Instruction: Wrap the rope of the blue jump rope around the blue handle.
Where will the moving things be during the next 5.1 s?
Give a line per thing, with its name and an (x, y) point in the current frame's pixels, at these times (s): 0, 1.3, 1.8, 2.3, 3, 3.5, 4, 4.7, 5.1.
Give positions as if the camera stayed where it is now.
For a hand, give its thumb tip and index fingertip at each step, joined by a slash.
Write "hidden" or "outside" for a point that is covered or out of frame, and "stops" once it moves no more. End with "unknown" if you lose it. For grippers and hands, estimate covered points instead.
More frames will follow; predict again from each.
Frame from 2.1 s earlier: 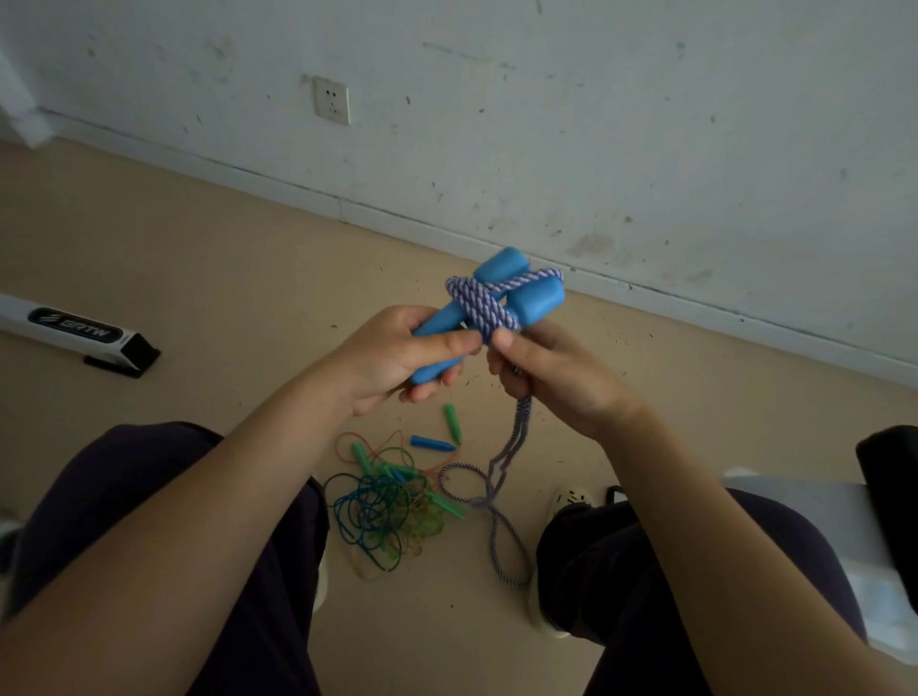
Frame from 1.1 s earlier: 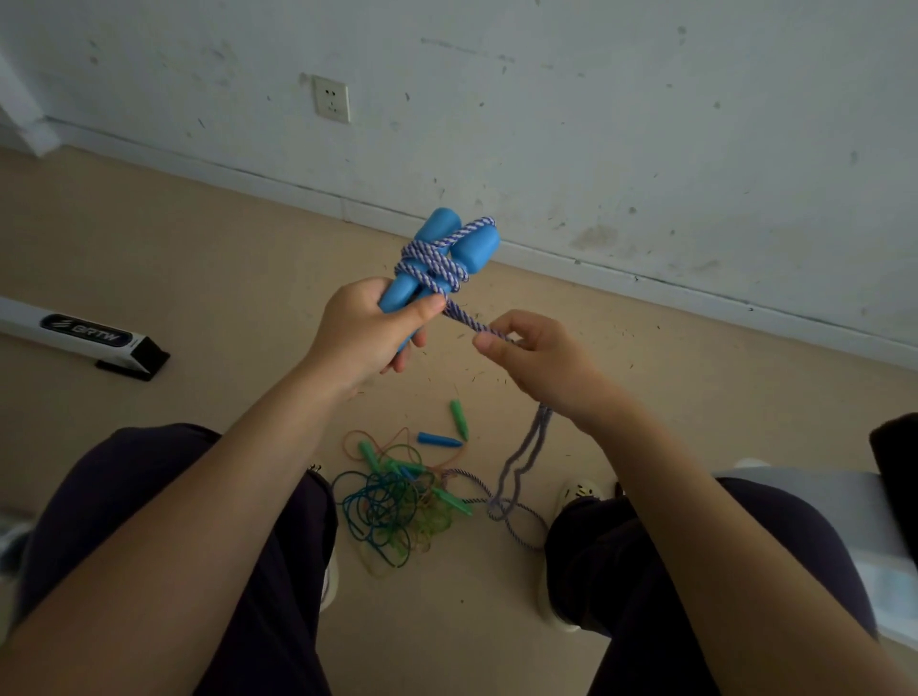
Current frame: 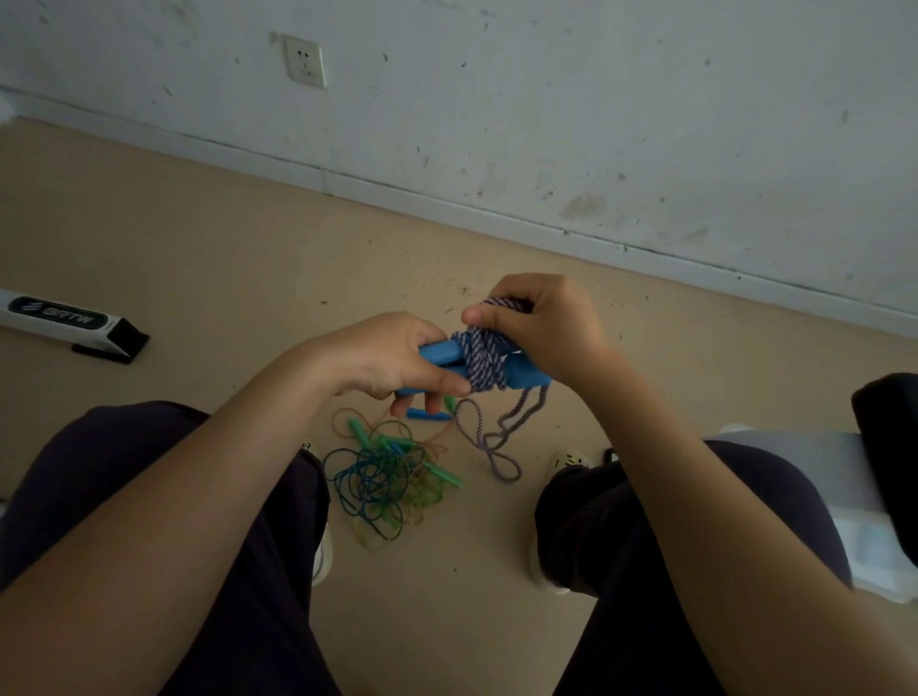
blue-handled jump rope with striped cord: (483, 360) (468, 292) (478, 292) (481, 300) (441, 248) (413, 246) (471, 361) (478, 362) (436, 262)
left hand: (471, 386)/(452, 381) (463, 288)/(455, 330) (478, 327)/(468, 345) (479, 337)/(463, 353) (443, 274)/(443, 299) (416, 269)/(408, 297) (460, 385)/(428, 386) (460, 391)/(435, 389) (437, 294)/(435, 311)
right hand: (463, 314)/(490, 326) (481, 271)/(469, 290) (489, 265)/(485, 285) (517, 244)/(478, 292) (450, 307)/(453, 310) (460, 298)/(476, 337) (471, 312)/(497, 338) (470, 311)/(476, 332) (454, 338)/(448, 331)

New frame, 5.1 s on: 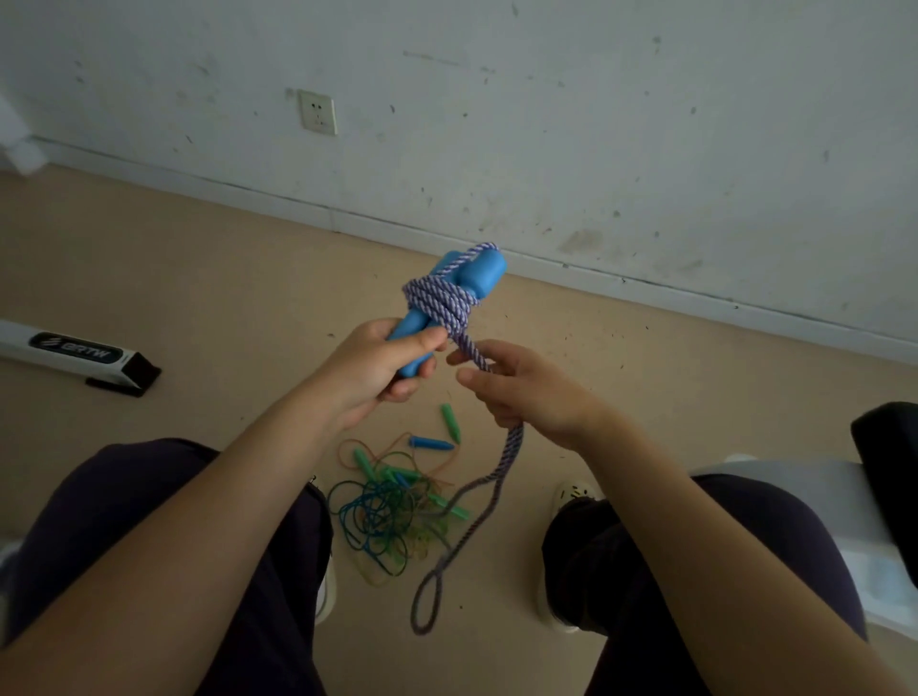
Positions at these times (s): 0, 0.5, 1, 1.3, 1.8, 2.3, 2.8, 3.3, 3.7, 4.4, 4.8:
blue-handled jump rope with striped cord: (442, 301) (425, 290) (451, 338) (487, 400) (488, 409) (479, 358) (480, 350) (442, 315) (419, 319) (463, 415) (456, 380)
left hand: (442, 331)/(441, 347) (430, 316)/(423, 333) (447, 363)/(433, 367) (470, 425)/(448, 421) (487, 430)/(442, 434) (481, 372)/(445, 393) (482, 366)/(459, 386) (473, 323)/(458, 331) (446, 338)/(424, 305) (494, 439)/(480, 399) (493, 407)/(491, 335)
right hand: (458, 373)/(453, 366) (470, 363)/(471, 393) (473, 351)/(490, 374) (474, 357)/(511, 363) (471, 366)/(507, 367) (498, 321)/(480, 340) (499, 316)/(484, 322) (477, 322)/(466, 330) (468, 358)/(481, 371) (456, 377)/(502, 363) (460, 371)/(465, 360)

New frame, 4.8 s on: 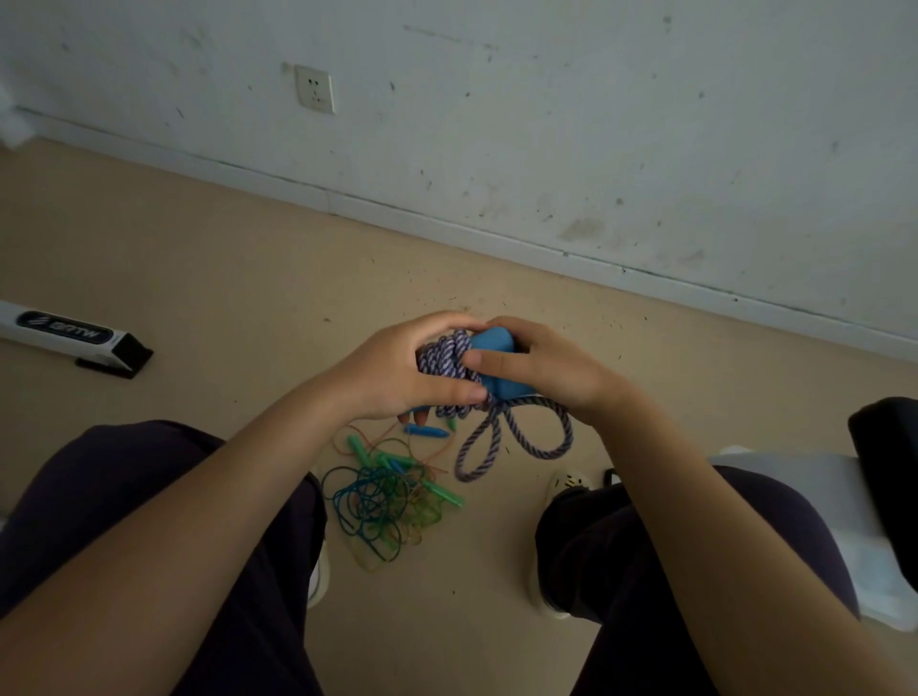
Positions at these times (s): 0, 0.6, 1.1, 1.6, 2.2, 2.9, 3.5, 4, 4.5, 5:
blue-handled jump rope with striped cord: (453, 366) (364, 273) (440, 329) (451, 343) (414, 309) (471, 394) (463, 400) (424, 359) (435, 376) (438, 388)
left hand: (491, 394)/(490, 320) (403, 278)/(357, 267) (474, 346)/(459, 322) (471, 358)/(473, 344) (448, 318)/(416, 301) (514, 395)/(489, 375) (504, 384)/(493, 383) (456, 336)/(444, 336) (467, 355)/(454, 360) (480, 369)/(464, 372)
right hand: (458, 357)/(463, 346) (483, 332)/(487, 376) (452, 388)/(472, 301) (444, 378)/(436, 353) (467, 345)/(486, 368) (467, 346)/(502, 362) (457, 359)/(494, 370) (534, 292)/(547, 334) (524, 283)/(552, 313) (524, 299)/(538, 305)

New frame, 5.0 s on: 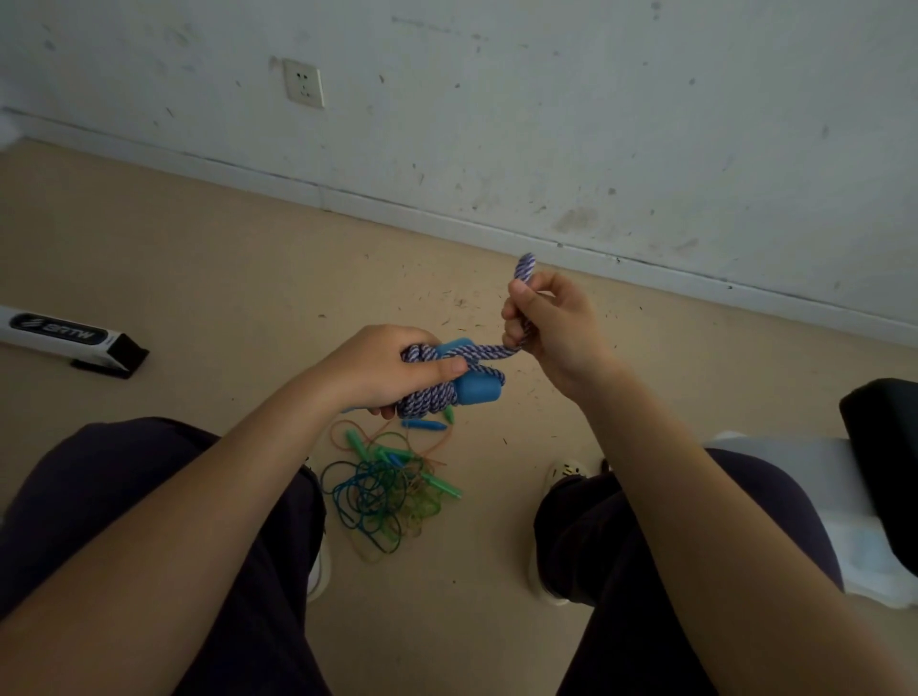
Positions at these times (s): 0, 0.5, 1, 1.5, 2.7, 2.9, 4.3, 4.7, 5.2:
blue-handled jump rope with striped cord: (432, 379) (437, 388) (448, 404) (442, 368) (425, 351) (423, 351) (426, 334) (423, 346) (423, 355)
left hand: (473, 359)/(457, 363) (463, 341)/(452, 372) (499, 412)/(457, 399) (471, 350)/(481, 299) (460, 332)/(455, 321) (461, 340)/(450, 320) (460, 338)/(433, 315) (462, 335)/(441, 319) (457, 344)/(424, 354)
right hand: (515, 288)/(529, 294) (489, 310)/(507, 285) (492, 301)/(509, 299) (482, 317)/(494, 326) (483, 325)/(476, 311) (485, 324)/(471, 310) (471, 319)/(474, 325) (491, 304)/(495, 309) (492, 314)/(522, 345)

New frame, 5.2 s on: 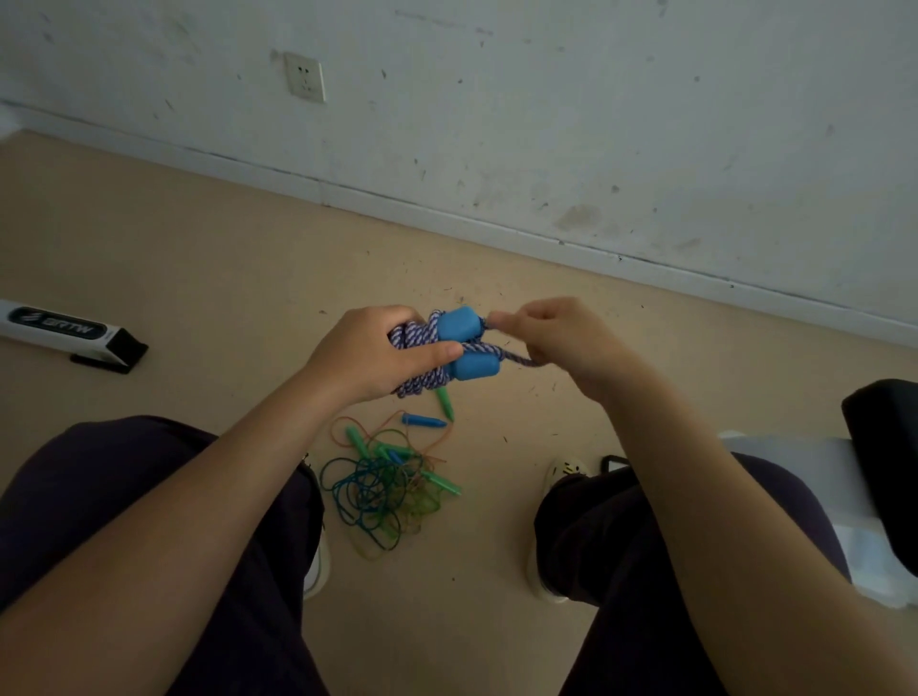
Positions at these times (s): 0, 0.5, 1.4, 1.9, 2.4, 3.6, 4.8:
blue-handled jump rope with striped cord: (425, 353) (445, 407) (396, 403) (429, 339) (429, 370) (420, 379) (425, 358)
left hand: (460, 343)/(426, 352) (474, 393)/(472, 364) (467, 379)/(464, 335) (452, 311)/(441, 326) (444, 351)/(446, 364) (494, 359)/(471, 288) (468, 297)/(437, 308)
right hand: (495, 312)/(525, 343) (463, 314)/(459, 341) (489, 261)/(505, 276) (441, 296)/(462, 304) (439, 332)/(436, 341) (456, 281)/(443, 325) (480, 284)/(466, 289)

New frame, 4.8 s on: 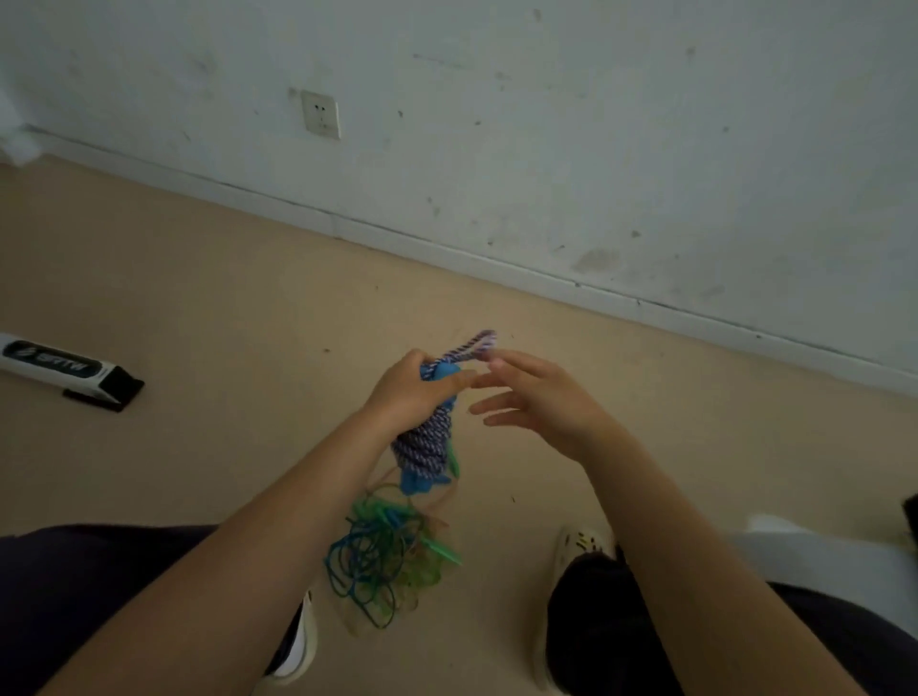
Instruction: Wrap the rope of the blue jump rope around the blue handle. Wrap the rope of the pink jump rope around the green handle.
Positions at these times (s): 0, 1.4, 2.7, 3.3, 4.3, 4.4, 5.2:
blue-handled jump rope with striped cord: (427, 431) (408, 385) stops
pink jump rope with green handles: hidden (443, 478) (480, 456) (492, 436) (463, 488) (463, 510) (463, 484)
tangle of thin blue and green jump ropes: (384, 555) (384, 555) (384, 555) (418, 568) (433, 538) (433, 545) (403, 517)
left hand: (477, 368)/(444, 374) (420, 479)/(413, 478) (482, 420)/(495, 445) (434, 483)/(426, 516) (480, 453)/(472, 488) (489, 475)/(479, 508) (475, 452)/(468, 499)
right hand: (491, 358)/(476, 359) (456, 450)/(458, 456) (558, 391)/(534, 393) (548, 406)/(541, 435) (498, 431)/(500, 452) (484, 451)/(489, 464) (522, 412)/(525, 390)

